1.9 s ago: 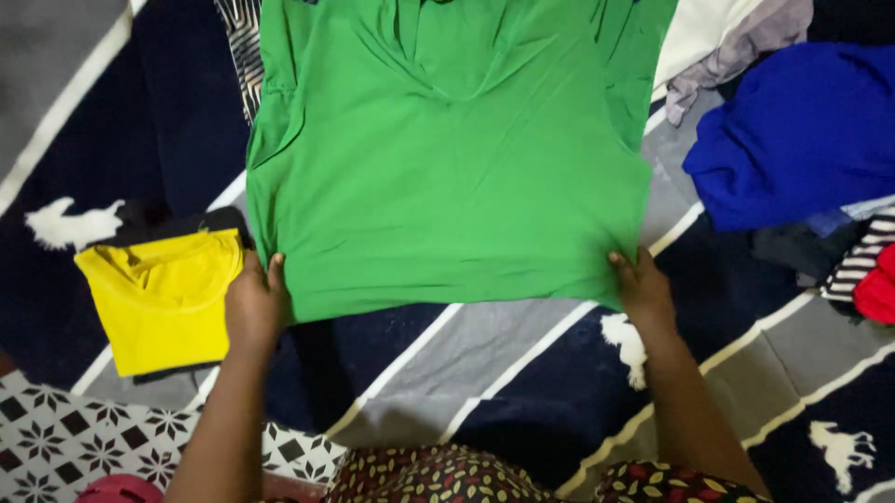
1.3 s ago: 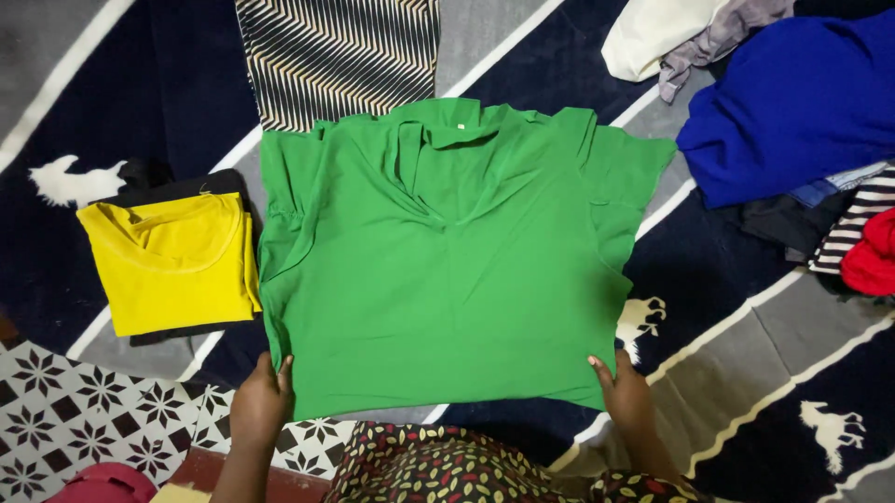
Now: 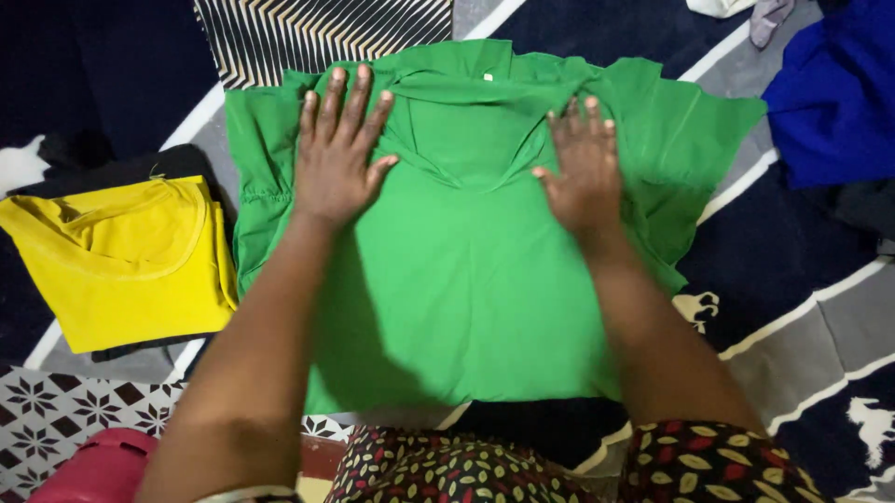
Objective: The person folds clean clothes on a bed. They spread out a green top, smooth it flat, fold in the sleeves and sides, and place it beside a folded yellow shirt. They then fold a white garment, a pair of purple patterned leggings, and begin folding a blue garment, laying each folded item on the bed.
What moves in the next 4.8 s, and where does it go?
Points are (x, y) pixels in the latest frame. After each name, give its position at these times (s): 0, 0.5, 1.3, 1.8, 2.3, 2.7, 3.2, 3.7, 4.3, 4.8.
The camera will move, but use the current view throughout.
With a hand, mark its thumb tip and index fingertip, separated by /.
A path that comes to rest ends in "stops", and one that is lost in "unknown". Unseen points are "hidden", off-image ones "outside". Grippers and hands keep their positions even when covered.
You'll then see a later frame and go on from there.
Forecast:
green top: (468, 231) (468, 231) (468, 231) (468, 231) (468, 231) (468, 231) (473, 250) (498, 406) (470, 378) (464, 300)
left hand: (403, 155)/(379, 85) (326, 175)/(276, 120) (492, 273)/(502, 213) (450, 431)/(476, 367) (399, 410)/(437, 354) (319, 398)/(341, 348) (264, 421)/(281, 398) outside/(20, 498) (210, 309)/(241, 272) (310, 115)/(286, 105)
right hand: (530, 168)/(560, 108) (652, 209)/(682, 167) (535, 377)/(548, 341) (495, 409)/(489, 359) (564, 389)/(536, 347) (640, 406)/(616, 362) (692, 409)/(675, 384) outside (810, 379)/(781, 352) (697, 214)/(700, 217)

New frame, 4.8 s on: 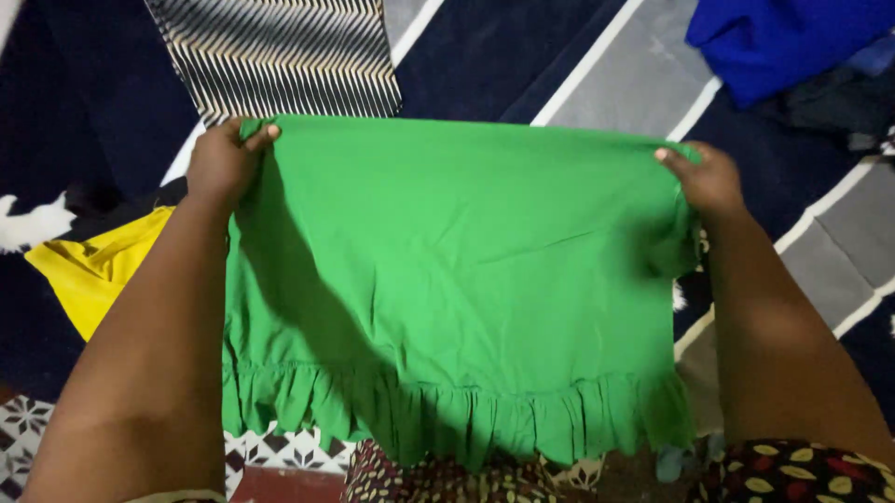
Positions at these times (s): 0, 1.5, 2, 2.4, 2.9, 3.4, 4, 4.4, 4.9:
green top: (454, 286) (446, 287) (446, 278) (443, 279) (448, 287) (448, 287) (448, 287) (448, 287) (438, 271)
left hand: (275, 133)/(256, 131) (339, 237)/(284, 195) (631, 285)/(649, 229) (640, 305)/(666, 259) (586, 353)/(610, 312) (463, 364)/(458, 312) (340, 427)/(369, 371) (324, 424)/(370, 378) (454, 358)/(469, 318)
right hand: (657, 155)/(665, 160) (727, 192)/(733, 187) (807, 106)/(812, 117) (709, 130)/(696, 131) (592, 222)/(621, 169) (509, 335)/(526, 285) (490, 440)/(498, 383) (598, 376)/(600, 355) (655, 342)/(667, 332)

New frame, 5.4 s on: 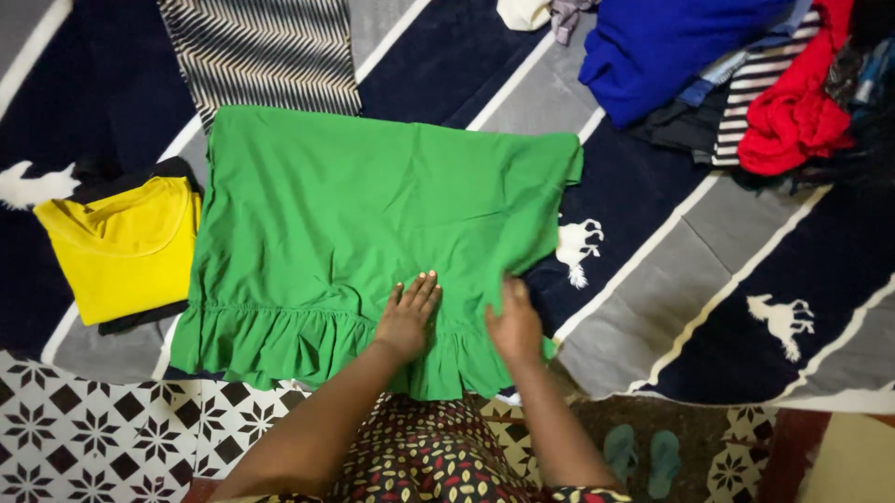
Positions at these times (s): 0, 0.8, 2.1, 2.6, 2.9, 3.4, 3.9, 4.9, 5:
green top: (378, 251) (382, 250) (293, 261) (284, 267) (277, 257) (241, 255) (266, 239) (332, 263) (328, 268)
left hand: (427, 325)/(437, 286) (438, 310)/(432, 268) (266, 400)/(275, 389) (234, 329)/(219, 314) (246, 323)/(232, 307) (180, 328)/(178, 324) (173, 328)/(162, 312) (285, 251)/(249, 231) (282, 262)/(273, 243)
right hand: (490, 306)/(506, 272) (515, 298)/(538, 278) (266, 397)/(253, 347) (315, 187)/(357, 172) (260, 105)/(287, 93) (194, 187)/(189, 138) (252, 372)/(250, 332) (377, 280)/(378, 282) (375, 275)/(374, 276)

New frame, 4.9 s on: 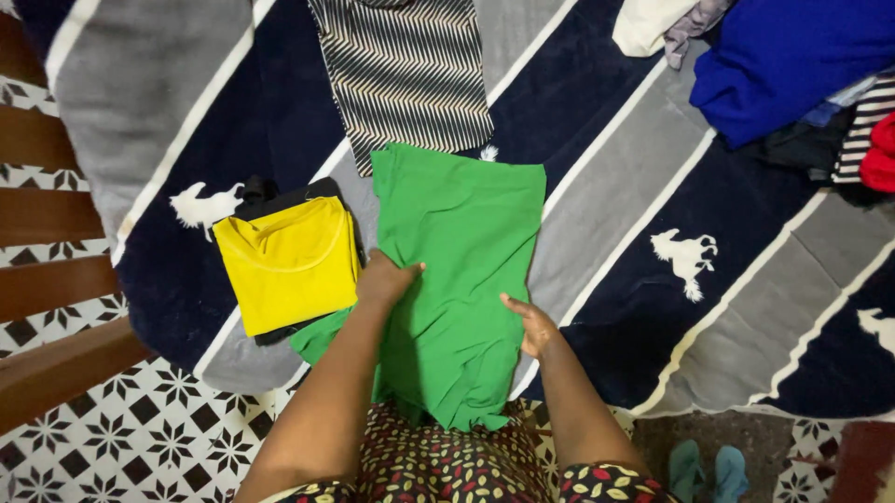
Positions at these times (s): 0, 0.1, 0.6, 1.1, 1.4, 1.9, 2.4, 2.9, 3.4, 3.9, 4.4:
green top: (450, 279) (449, 284) (490, 326) (549, 337) (585, 185) (507, 268) (510, 279) (514, 274) (504, 284) (506, 291) (483, 311)
left hand: (423, 269)/(381, 249) (425, 279)/(402, 261) (419, 368)/(429, 339) (472, 314)/(477, 291) (487, 252)/(491, 228) (464, 327)/(449, 315) (456, 325)/(438, 313) (488, 287)/(448, 279) (458, 314)/(406, 300) (463, 290)/(453, 287) (430, 303)/(425, 314)
right hand: (506, 296)/(494, 298) (507, 291)/(492, 292) (590, 338)/(562, 328) (665, 341)/(642, 304) (669, 284)/(665, 265) (578, 323)/(569, 315) (584, 307)/(582, 306) (568, 259)/(595, 249) (562, 270)/(589, 250) (563, 280)/(556, 271) (536, 294)/(541, 272)

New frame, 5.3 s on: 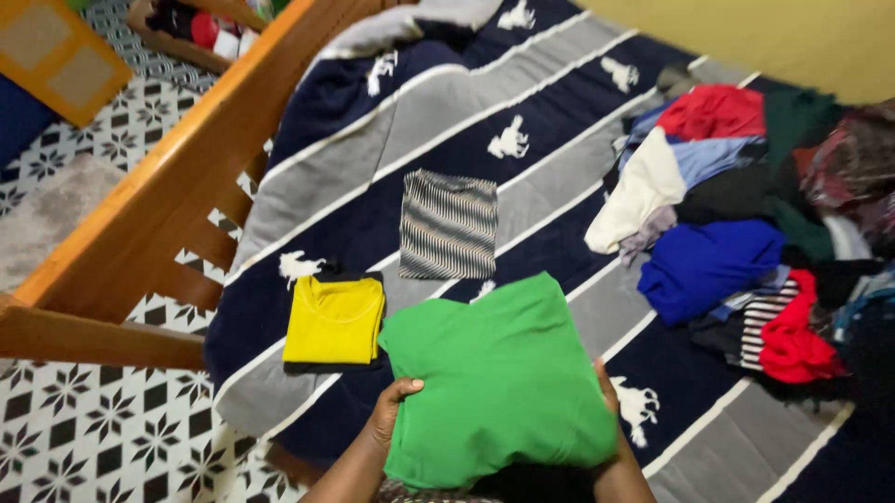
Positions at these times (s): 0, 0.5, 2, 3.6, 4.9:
green top: (496, 384) (530, 368) (566, 369) (552, 203) (548, 148)
left hand: (420, 381)/(457, 384) (477, 388)/(515, 373) (529, 421)/(543, 408) (528, 184)/(535, 188) (561, 204)/(557, 180)
right hand: (593, 364)/(547, 355) (570, 379)/(522, 357) (639, 374)/(582, 349) unknown

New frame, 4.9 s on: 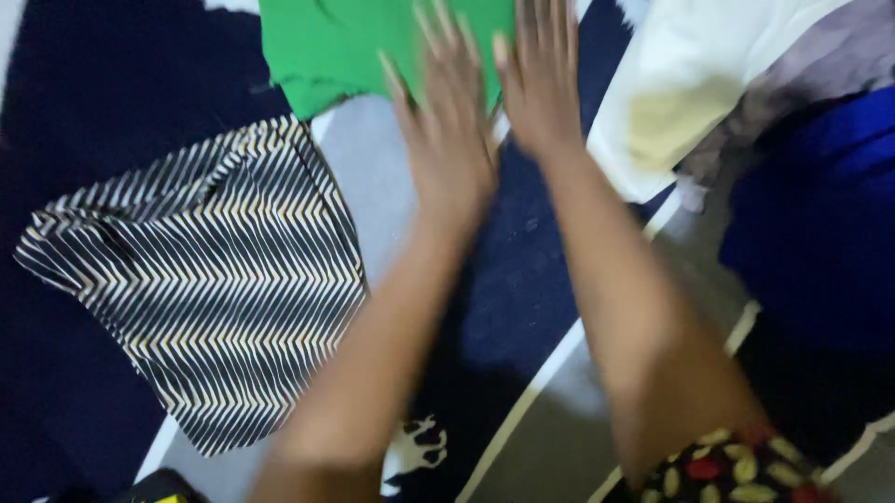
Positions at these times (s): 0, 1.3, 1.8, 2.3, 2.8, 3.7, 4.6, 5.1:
white garment: (692, 84) (570, 490) outside hidden hidden hidden hidden hidden
lilac patterned garment: (783, 98) outside outside outside outside hidden outside hidden
left hand: (509, 124)/(476, 45) outside/(547, 464) outside unknown

